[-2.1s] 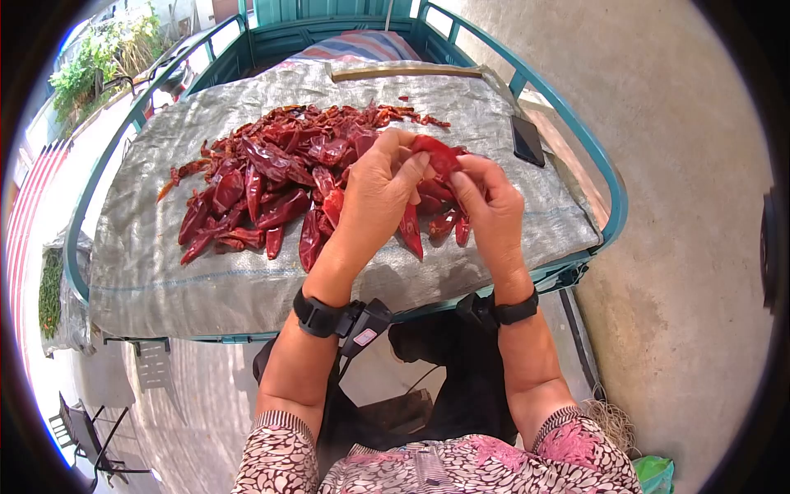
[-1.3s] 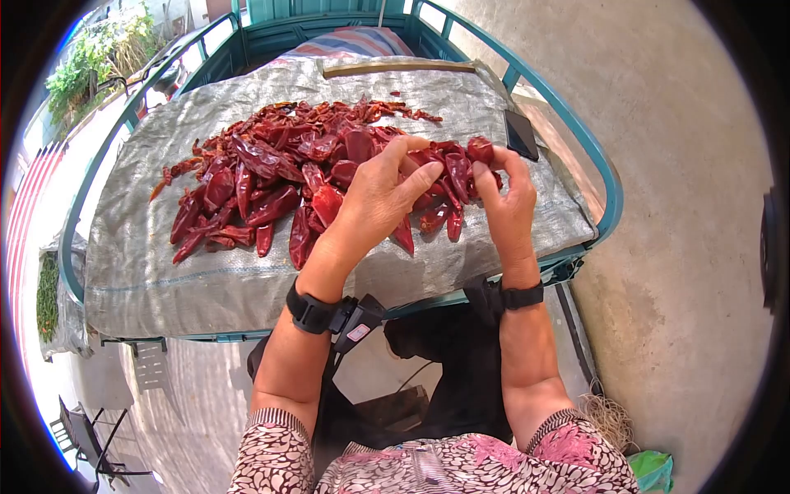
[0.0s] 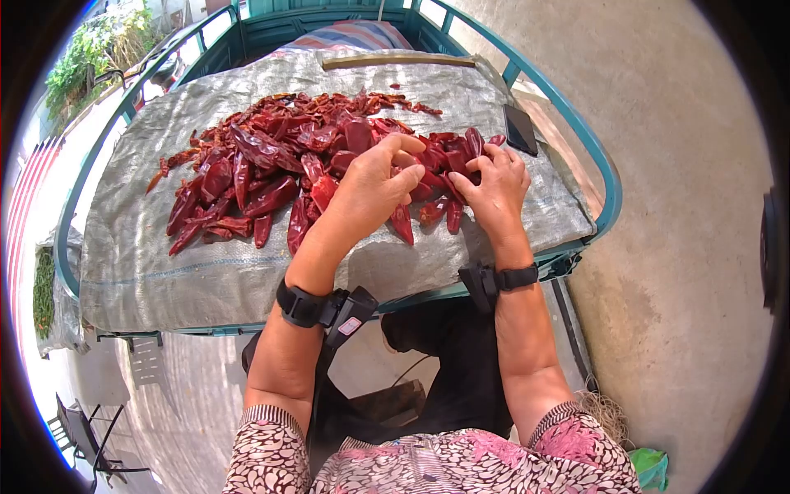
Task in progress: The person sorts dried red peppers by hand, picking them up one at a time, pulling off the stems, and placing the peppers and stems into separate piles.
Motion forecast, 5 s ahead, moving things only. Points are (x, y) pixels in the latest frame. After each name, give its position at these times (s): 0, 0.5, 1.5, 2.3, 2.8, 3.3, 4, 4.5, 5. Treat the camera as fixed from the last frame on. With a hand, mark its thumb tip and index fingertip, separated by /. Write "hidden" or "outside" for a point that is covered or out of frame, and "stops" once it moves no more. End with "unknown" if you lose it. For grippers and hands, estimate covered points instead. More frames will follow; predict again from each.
dark dried red pepper: (457, 163) (422, 159) hidden hidden hidden hidden hidden hidden hidden
dried red pepper: hidden hidden hidden hidden hidden (454, 144) (367, 161) hidden hidden
left hand: (424, 167)/(422, 150) (416, 143)/(420, 142) (371, 136)/(369, 116) (379, 163)/(379, 147) (417, 159)/(416, 162) (389, 163)/(395, 153) (381, 163)/(388, 155) (338, 155)/(343, 142) (374, 167)/(379, 154)
right hand: (456, 177)/(471, 169) (428, 180)/(432, 160) (450, 145)/(440, 133) (386, 185)/(383, 170) (449, 198)/(449, 181) (456, 158)/(456, 137) (407, 199)/(405, 177) (450, 180)/(450, 160) (441, 167)/(448, 147)

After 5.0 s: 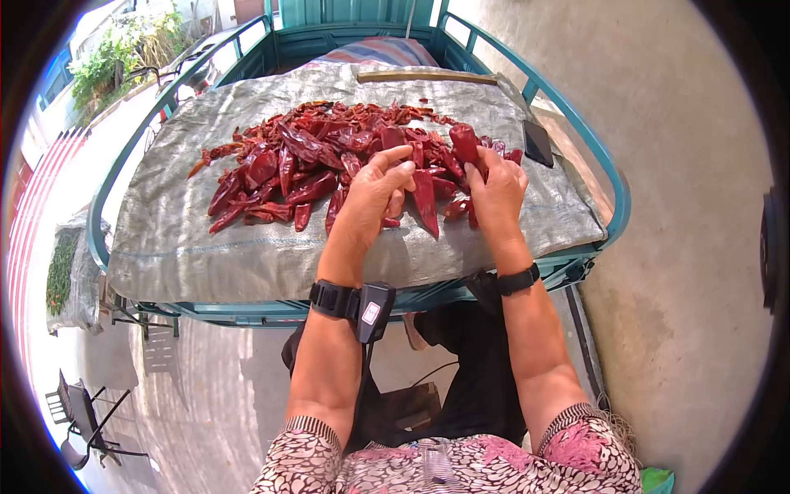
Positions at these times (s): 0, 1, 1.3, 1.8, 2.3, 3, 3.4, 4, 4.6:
small glossy red pepper: (473, 217) (473, 217) (473, 217) (473, 217) (473, 217) (473, 217) (482, 203) (466, 159) hidden
short dried red pepper: hidden hidden hidden hidden hidden hidden hidden (474, 187) (504, 172)
left hand: (408, 162)/(412, 153) (395, 161)/(403, 150) (417, 164)/(424, 153) (404, 163)/(409, 151) (401, 163)/(406, 152) (407, 163)/(415, 156) (416, 166)/(423, 158) (424, 164)/(431, 159) (412, 166)/(420, 159)
right hand: (464, 169)/(471, 152) (470, 162)/(475, 156) (449, 179)/(447, 170) (467, 176)/(474, 165) (470, 159)/(481, 155) (488, 169)/(504, 164) (478, 202)/(494, 189) (476, 172)/(483, 158) (479, 180)/(486, 180)

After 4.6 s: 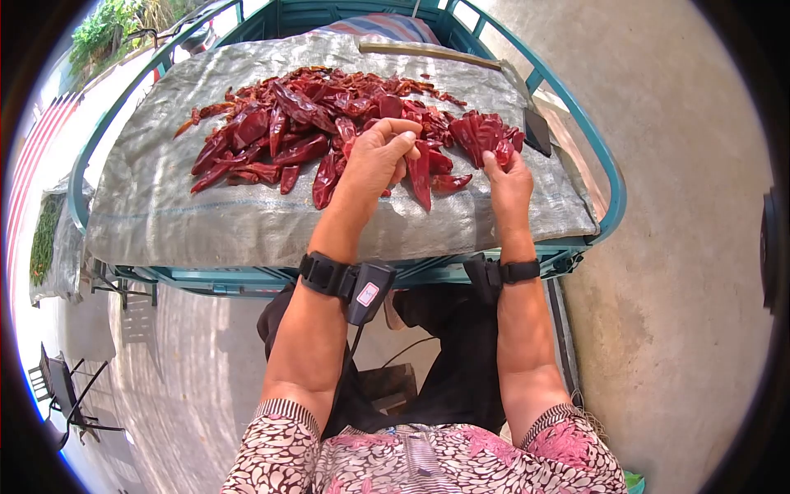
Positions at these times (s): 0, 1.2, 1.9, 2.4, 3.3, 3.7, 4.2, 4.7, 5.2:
short dried red pepper: (504, 153) (494, 139) hidden hidden hidden hidden hidden hidden hidden
small curved red pepper: (449, 183) (456, 165) hidden hidden hidden hidden hidden hidden hidden
tapered dark red pepper: (438, 162) (438, 162) (438, 162) (456, 140) hidden hidden hidden hidden hidden
long pointed red pepper: (420, 175) (420, 175) (420, 175) (420, 175) (421, 165) (424, 139) hidden hidden hidden
large flat dark red pepper: hidden hidden hidden hidden hidden hidden hidden (431, 115) (401, 124)
left hand: (412, 133)/(420, 128) (412, 134)/(419, 136) (395, 130)/(406, 129) (413, 141)/(416, 131) (390, 132)/(396, 128) (391, 134)/(400, 137) (365, 124)/(373, 117) (367, 124)/(376, 118) (385, 133)/(388, 149)
right hand: (477, 159)/(483, 160) (462, 178)/(464, 167) (470, 149)/(484, 129) (454, 150)/(459, 135) (422, 165)/(436, 139) (440, 151)/(448, 136) (419, 160)/(420, 141) (430, 139)/(434, 128) (417, 146)/(416, 131)

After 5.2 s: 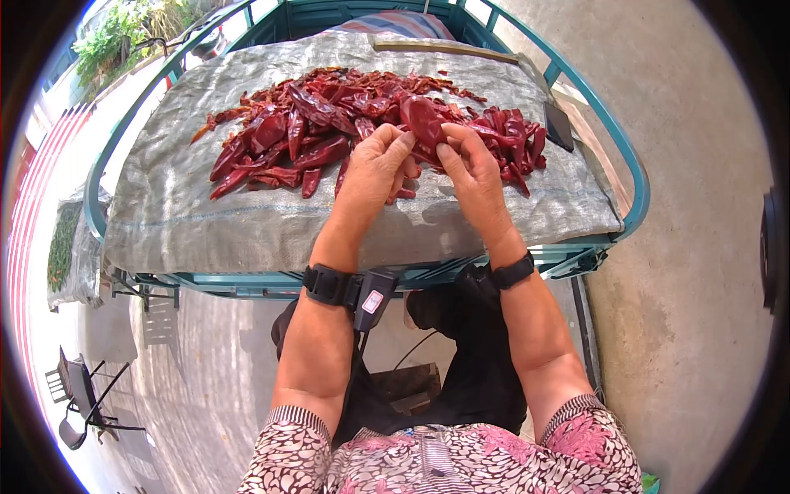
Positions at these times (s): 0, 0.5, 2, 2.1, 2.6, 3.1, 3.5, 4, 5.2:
large flat dark red pepper: (423, 123) (502, 108) hidden hidden hidden hidden hidden hidden hidden
long dried red pepper: hidden hidden hidden hidden hidden hidden (439, 111) (452, 127) hidden
left hand: (407, 133)/(411, 150) (419, 137)/(424, 134) (389, 134)/(396, 127) (385, 130)/(390, 122) (419, 139)/(416, 123) (384, 129)/(389, 120) (389, 136)/(392, 125) (420, 147)/(415, 134) (410, 141)/(410, 132)
right hand: (440, 146)/(439, 130) (509, 124)/(509, 118) (470, 120)/(470, 110) (470, 124)/(472, 114) (445, 134)/(450, 115) (475, 109)/(483, 96) (456, 114)/(452, 109) (482, 109)/(478, 104) (504, 96)/(500, 82)

